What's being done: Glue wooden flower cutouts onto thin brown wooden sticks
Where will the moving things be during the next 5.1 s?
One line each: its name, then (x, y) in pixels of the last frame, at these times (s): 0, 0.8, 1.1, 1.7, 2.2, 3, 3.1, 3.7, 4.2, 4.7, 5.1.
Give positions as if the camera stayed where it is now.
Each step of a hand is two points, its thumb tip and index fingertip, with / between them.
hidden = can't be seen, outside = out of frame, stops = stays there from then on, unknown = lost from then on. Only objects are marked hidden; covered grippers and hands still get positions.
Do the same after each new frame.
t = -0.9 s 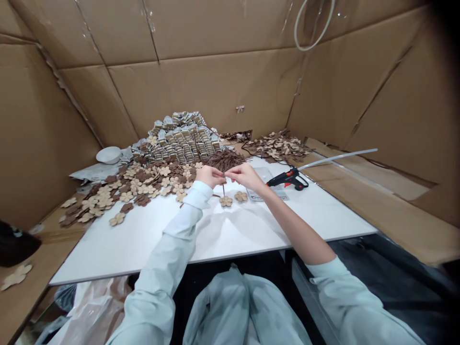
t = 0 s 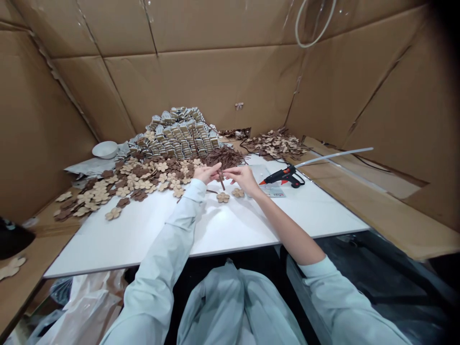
wooden flower cutout: (223, 197) (223, 197) (223, 197) (223, 197) (223, 197) (225, 178) (226, 178) (229, 176) (226, 177) stops
thin brown stick: (222, 181) (225, 182) (225, 184) (226, 187) (237, 186) (234, 193) (234, 193) (235, 190) (233, 189) (224, 187) (223, 189)
left hand: (222, 165)/(220, 169) (226, 171)/(223, 169) (227, 173)/(225, 170) (230, 176)/(225, 174) (224, 195)/(224, 194) (225, 173)/(220, 173) (226, 173)/(222, 171) (231, 175)/(226, 172) (231, 175)/(225, 174) (225, 174)/(221, 174) (226, 177)/(223, 175)
right hand: (225, 174)/(222, 172) (227, 175)/(223, 177) (224, 180)/(222, 182) (225, 182)/(223, 183) (237, 177)/(236, 180) (231, 185)/(232, 189) (232, 184)/(232, 188) (232, 182)/(232, 187) (231, 183)/(231, 188) stops

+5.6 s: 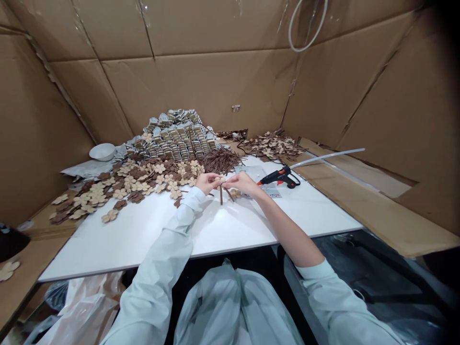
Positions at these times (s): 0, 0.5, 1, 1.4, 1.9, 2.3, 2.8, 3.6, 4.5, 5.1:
thin brown stick: (211, 195) (211, 195) (211, 195) (211, 195) (207, 193) (208, 180) (211, 179) (214, 183) (223, 185) (245, 179)
left hand: (227, 182)/(224, 179) (227, 180)/(225, 178) (228, 181)/(224, 175) (210, 168)/(213, 172) (199, 194)/(201, 187) (206, 185)/(205, 183) (210, 177)/(212, 178) (215, 174)/(214, 175) (221, 175)/(219, 176) (231, 189)/(228, 190)
right hand: (223, 185)/(223, 187) (226, 184)/(226, 185) (225, 184)/(224, 185) (225, 189)/(225, 189) (251, 139)/(254, 137) (216, 184)/(213, 181) (217, 173)/(216, 181) (218, 184)/(217, 190) (222, 180)/(222, 184) (241, 173)/(241, 174)

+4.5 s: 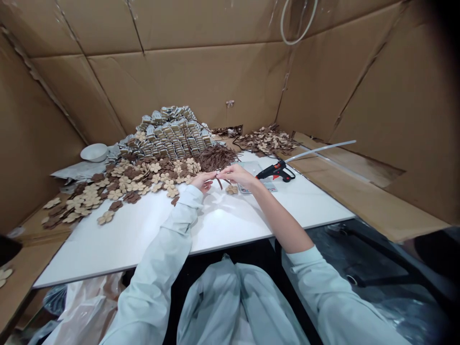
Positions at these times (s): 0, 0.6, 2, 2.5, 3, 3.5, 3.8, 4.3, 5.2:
wooden flower cutout: (231, 190) (232, 190) (228, 183) (223, 179) (224, 178) (221, 178) (222, 178) (220, 178) (219, 183)
thin brown stick: (219, 182) (240, 175) (238, 175) (235, 186) (232, 187) (231, 187) (230, 189) (224, 188) (225, 192)
left hand: (217, 172)/(215, 173) (228, 186)/(225, 187) (229, 181)/(228, 180) (223, 179)/(225, 172) (225, 175)/(227, 172) (227, 177)/(221, 167) (226, 179)/(224, 172) (224, 179)/(222, 173) (227, 183)/(224, 176)
right hand: (218, 177)/(218, 181) (237, 169)/(237, 170) (236, 170)/(235, 172) (231, 183)/(231, 184) (230, 181)/(230, 183) (228, 183)/(228, 185) (228, 185)/(231, 187) (227, 182)/(227, 184) (223, 187)/(225, 186)

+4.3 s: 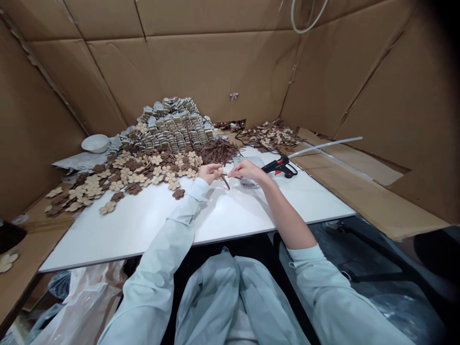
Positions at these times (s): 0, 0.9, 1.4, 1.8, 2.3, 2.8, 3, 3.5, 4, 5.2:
wooden flower cutout: (222, 172) (221, 177) (220, 174) (221, 171) (217, 180) hidden hidden hidden hidden hidden
wooden flower cutout: hidden hidden hidden hidden hidden (199, 179) (201, 173) (218, 182) (218, 182) (211, 183)
wooden flower cutout: hidden hidden hidden hidden (213, 169) (213, 169) (213, 169) (216, 170) (224, 164) (224, 182)
left hand: (226, 173)/(224, 167) (228, 177)/(226, 171) (229, 175)/(224, 168) (211, 156)/(218, 163) (197, 166)/(193, 169) (202, 180)/(196, 177) (204, 175)/(201, 173) (214, 179)/(210, 169) (220, 183)/(218, 183) (209, 160)/(211, 165)
right hand: (229, 176)/(229, 178) (225, 181)/(227, 180) (225, 178)/(226, 176) (226, 176)/(228, 173) (222, 182)/(220, 179) unknown

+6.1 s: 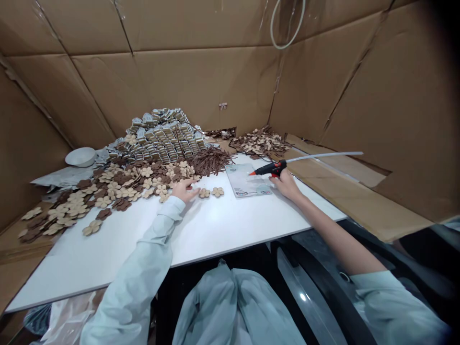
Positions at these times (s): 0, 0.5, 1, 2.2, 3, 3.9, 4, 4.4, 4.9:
black hot glue gun: (271, 169) (223, 171) (218, 175) (233, 173) (267, 173) stops
thin brown stick: (191, 186) (195, 191) (197, 192) hidden hidden (216, 180) (216, 180) (212, 183) (215, 184)
left hand: (200, 188)/(197, 181) (206, 197)/(200, 192) (207, 198)/(201, 193) (223, 199)/(216, 187) unknown
right hand: (270, 176)/(274, 170) (233, 177)/(230, 168) (231, 181)/(226, 172) (245, 179)/(240, 171) (265, 178)/(272, 174) (213, 173)/(216, 182) (215, 175)/(218, 182) (219, 172)/(218, 176) (215, 178)/(219, 183)

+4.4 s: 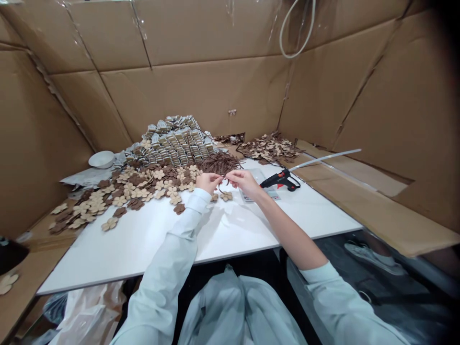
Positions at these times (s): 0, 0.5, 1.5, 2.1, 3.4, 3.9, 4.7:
wooden flower cutout: (213, 197) (213, 197) (213, 197) (213, 198) (221, 185) stops
thin brown stick: (221, 187) (223, 188) (225, 188) (228, 193) (227, 196) (226, 195) (222, 194)
right hand: (228, 176)/(227, 180) (224, 182)/(227, 187) (224, 181)/(222, 183) (224, 186)/(224, 186) (224, 190)/(224, 194) stops

